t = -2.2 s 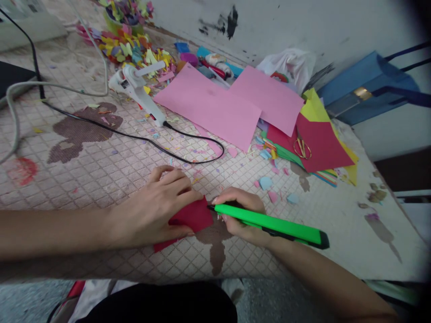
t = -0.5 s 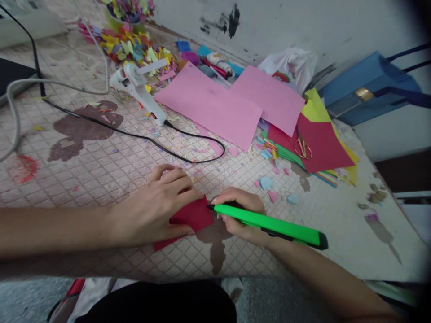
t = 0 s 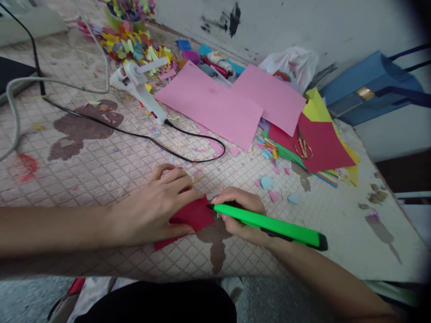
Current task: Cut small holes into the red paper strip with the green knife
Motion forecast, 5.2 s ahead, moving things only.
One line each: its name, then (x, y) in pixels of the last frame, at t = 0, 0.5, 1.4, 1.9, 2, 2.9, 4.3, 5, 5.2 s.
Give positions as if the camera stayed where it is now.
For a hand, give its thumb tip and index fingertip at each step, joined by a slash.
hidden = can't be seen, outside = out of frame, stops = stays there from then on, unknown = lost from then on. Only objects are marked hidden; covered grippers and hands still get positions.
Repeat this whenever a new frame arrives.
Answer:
green utility knife: (267, 225) (269, 222) (268, 226) (271, 222) (270, 224) (270, 225) (269, 208) (272, 212) (271, 213)
red paper strip: (189, 216) (188, 216) (189, 217) (189, 216) (188, 217) (189, 216) (186, 219) (201, 209) (201, 209)
left hand: (192, 223)/(200, 202) (191, 223)/(199, 202) (192, 224)/(200, 202) (191, 223)/(199, 202) (192, 223)/(199, 202) (191, 223)/(199, 202) (166, 228)/(200, 198) (196, 236)/(211, 232) (198, 239)/(211, 232)
right hand: (223, 212)/(214, 209) (223, 210)/(215, 207) (224, 212)/(214, 209) (225, 210)/(217, 207) (226, 212)/(216, 209) (222, 211)/(216, 208) (225, 200)/(221, 193) stops

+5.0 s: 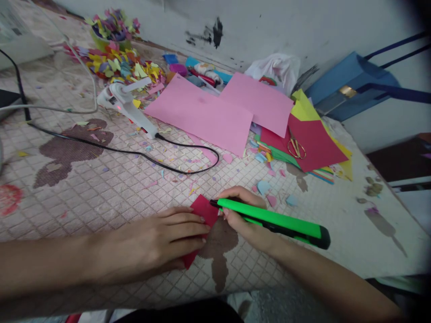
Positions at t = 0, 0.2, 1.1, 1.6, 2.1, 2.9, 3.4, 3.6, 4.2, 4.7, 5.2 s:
green utility knife: (270, 220) (270, 222) (273, 223) (275, 216) (256, 194) (249, 211) (248, 210) (246, 213) (250, 210) stops
left hand: (195, 254)/(210, 247) (197, 257)/(211, 247) (195, 258)/(210, 246) (184, 261)/(210, 242) (196, 269)/(209, 229) (193, 258)/(211, 229) stops
right hand: (225, 208)/(218, 202) (225, 210)/(217, 202) (224, 210)/(219, 202) (227, 204)/(224, 197) (215, 187)/(211, 183) (208, 200)/(202, 193) (206, 200)/(199, 194) (205, 201)/(199, 196) (208, 199)/(203, 195) stops

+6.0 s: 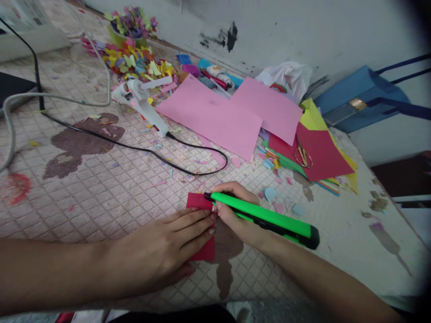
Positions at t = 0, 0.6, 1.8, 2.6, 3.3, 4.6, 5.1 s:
green utility knife: (262, 216) (259, 216) (259, 214) (264, 213) (265, 212) (267, 201) (266, 203)
left hand: (199, 262)/(217, 235) (201, 260)/(218, 234) (198, 262)/(217, 234) (197, 255)/(216, 238) (187, 215)/(193, 202) (193, 225)/(193, 201) (190, 216)/(187, 201)
right hand: (218, 202)/(213, 196) (216, 203)/(210, 197) (216, 203)/(212, 198) (221, 201)/(216, 194) (223, 203)/(217, 197) (225, 191)/(222, 187) (224, 193)/(221, 187)

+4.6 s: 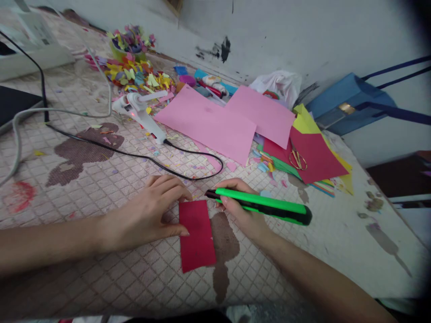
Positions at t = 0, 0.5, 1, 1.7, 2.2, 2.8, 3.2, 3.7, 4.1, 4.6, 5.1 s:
green utility knife: (259, 204) (258, 205) (267, 204) (273, 214) (251, 232) (245, 235) (244, 238) (242, 237) (243, 234) stops
red paper strip: (196, 235) (196, 236) (192, 215) (201, 215) (199, 217) (200, 212) stops
left hand: (189, 229)/(189, 205) (187, 220)/(184, 205) (175, 202)/(188, 192) (191, 243)/(196, 213) (178, 228)/(186, 209) (182, 227)/(186, 211) stops
right hand: (220, 195)/(217, 190) (219, 196)/(216, 191) (227, 191)/(223, 185) (228, 197)/(226, 190) (204, 219)/(196, 211) (199, 221)/(191, 216) (198, 223)/(190, 215) (196, 222)/(187, 218) (199, 221)/(189, 215) (198, 221)/(190, 215) (198, 221)/(187, 217)

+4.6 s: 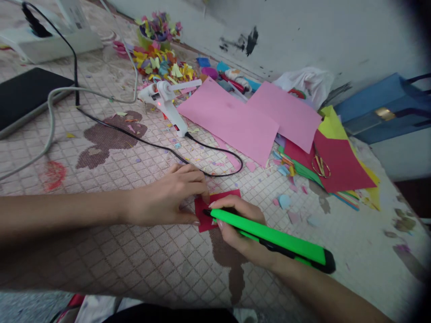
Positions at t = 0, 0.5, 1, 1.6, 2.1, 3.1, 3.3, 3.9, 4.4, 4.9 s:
green utility knife: (268, 237) (266, 237) (267, 233) (267, 232) (269, 231) (281, 221) (281, 225) (277, 217) (280, 225) (288, 238)
left hand: (200, 219)/(205, 207) (199, 219)/(205, 206) (200, 220)/(204, 208) (200, 220)/(204, 207) (198, 220)/(205, 207) (201, 213)/(210, 201) (203, 212)/(212, 195) (201, 213)/(210, 197) (201, 213)/(213, 197) (200, 213)/(215, 200)
right hand: (219, 218)/(211, 211) (218, 219)/(208, 213) (219, 216)/(209, 212) (219, 217)/(210, 212) (220, 214)/(211, 210) (230, 212)/(222, 203) (229, 212)/(223, 203) (229, 210)/(223, 202) (230, 214)/(223, 206) (232, 217)/(225, 212)

